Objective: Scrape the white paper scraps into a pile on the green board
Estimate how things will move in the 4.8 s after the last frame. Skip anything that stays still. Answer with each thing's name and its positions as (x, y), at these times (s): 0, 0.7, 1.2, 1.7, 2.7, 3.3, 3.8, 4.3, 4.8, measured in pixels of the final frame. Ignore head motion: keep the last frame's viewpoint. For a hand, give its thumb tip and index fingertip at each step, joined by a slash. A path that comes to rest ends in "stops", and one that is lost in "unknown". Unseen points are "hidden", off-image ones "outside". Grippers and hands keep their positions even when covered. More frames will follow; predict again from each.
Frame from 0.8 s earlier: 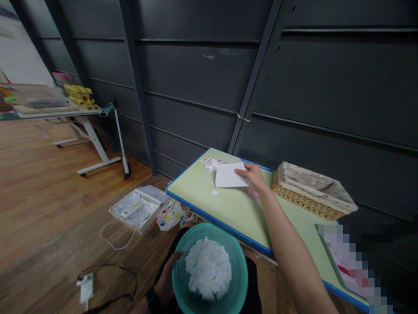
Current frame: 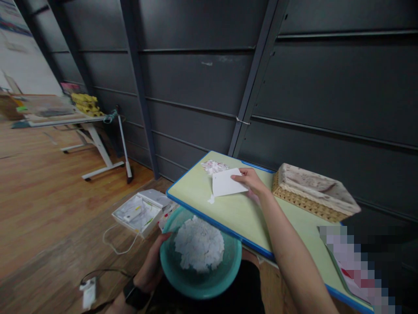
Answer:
white plastic scraper card: (228, 182) (218, 194) (232, 168) (218, 171) (225, 171) stops
right hand: (232, 179)/(230, 176) (224, 188)/(221, 185) (237, 167)/(237, 167) (224, 173)/(227, 180) (232, 170)/(237, 177) (227, 172)/(229, 178) (229, 170)/(231, 177) (228, 171)/(231, 178) (230, 170)/(235, 177)

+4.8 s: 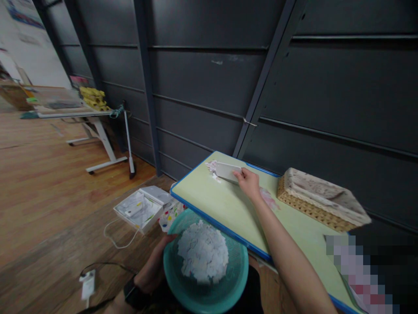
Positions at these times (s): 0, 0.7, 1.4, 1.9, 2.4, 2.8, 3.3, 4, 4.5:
white plastic scraper card: (228, 173) (225, 175) (234, 175) (234, 171) (232, 175) (235, 175) (224, 174) (221, 174) (219, 174)
left hand: (179, 236)/(183, 240) (180, 236)/(183, 242) (179, 237)/(184, 238) (178, 235)/(185, 232) (178, 236)/(185, 232) (179, 235)/(185, 230) (179, 237)/(185, 231) (177, 235)/(181, 229) (177, 235)/(182, 228)
right hand: (235, 172)/(240, 179) (232, 173)/(238, 180) (240, 171)/(242, 177) (240, 170)/(240, 174) (239, 173)/(242, 178) (242, 172)/(243, 176) (231, 174)/(236, 181) (228, 173)/(232, 181) (227, 175)/(232, 182)

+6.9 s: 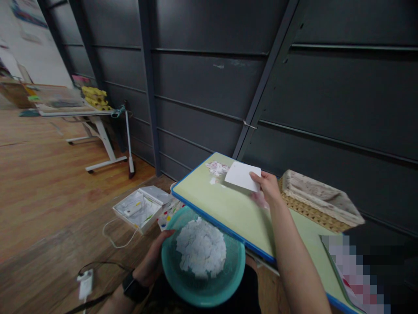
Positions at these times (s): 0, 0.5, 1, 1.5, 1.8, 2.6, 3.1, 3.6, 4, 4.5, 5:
white plastic scraper card: (242, 176) (234, 184) (226, 179) (226, 180) (229, 178) (228, 180) (224, 187) (221, 199) (227, 177) (225, 180) (234, 178)
right hand: (248, 175)/(248, 176) (240, 181)/(239, 182) (234, 180)/(233, 180) (232, 179)/(232, 181) (236, 177)/(235, 179) (235, 178)/(235, 181) (230, 186)/(232, 188) (228, 199)/(228, 197) (232, 183)/(232, 184) (230, 179)/(231, 184) (240, 177)/(240, 179)

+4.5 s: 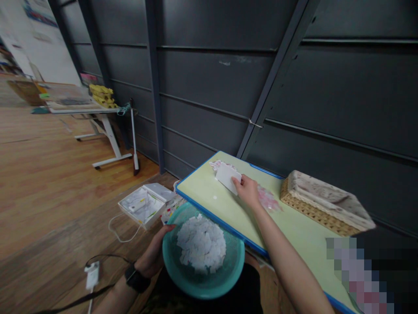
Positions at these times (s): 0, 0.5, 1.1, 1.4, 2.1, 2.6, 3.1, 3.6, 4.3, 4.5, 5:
white plastic scraper card: (229, 179) (238, 178) (233, 178) (233, 177) (229, 177) (226, 186) (229, 181) (226, 180) (220, 191) (215, 203) (229, 186)
right hand: (234, 178)/(235, 184) (244, 176)/(244, 179) (239, 179)/(243, 186) (240, 178)/(245, 186) (237, 179)/(241, 186) (234, 186)/(240, 190) (237, 183)/(241, 188) (233, 182)/(235, 187) (229, 196)/(225, 197) (227, 211)/(219, 209) (235, 194)/(233, 197)

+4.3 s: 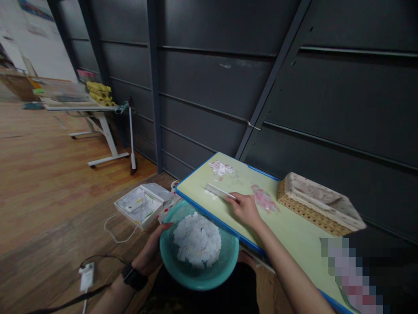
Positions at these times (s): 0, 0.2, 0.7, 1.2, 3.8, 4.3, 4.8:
white plastic scraper card: (219, 192) (215, 204) (228, 187) (220, 189) (242, 182) (250, 173) (248, 180)
teal plastic basket of paper scraps: (199, 245) (199, 245) (199, 245) (198, 245) hidden (203, 253) (205, 254)
right hand: (228, 197)/(224, 198) (226, 212)/(218, 209) (234, 195)/(232, 198) (230, 196)/(226, 195) (250, 181)/(252, 184) (257, 175)/(259, 177) (258, 180)/(257, 181)

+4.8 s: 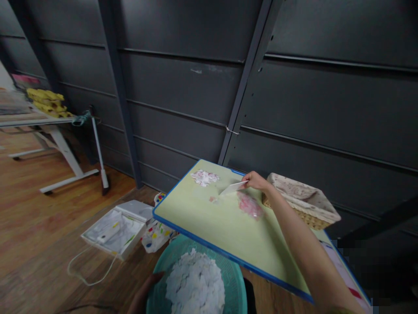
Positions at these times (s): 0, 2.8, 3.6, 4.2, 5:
white plastic scraper card: (234, 188) (208, 182) (219, 184) (220, 187) (212, 185)
teal plastic basket of paper scraps: (197, 286) (210, 301) stops
left hand: (154, 272)/(163, 263) (175, 283)/(184, 277) (178, 290)/(189, 285) stops
right hand: (243, 186)/(242, 187) (218, 184)/(216, 179) (227, 184)/(226, 179) (229, 185)/(227, 179) (221, 186)/(219, 181)

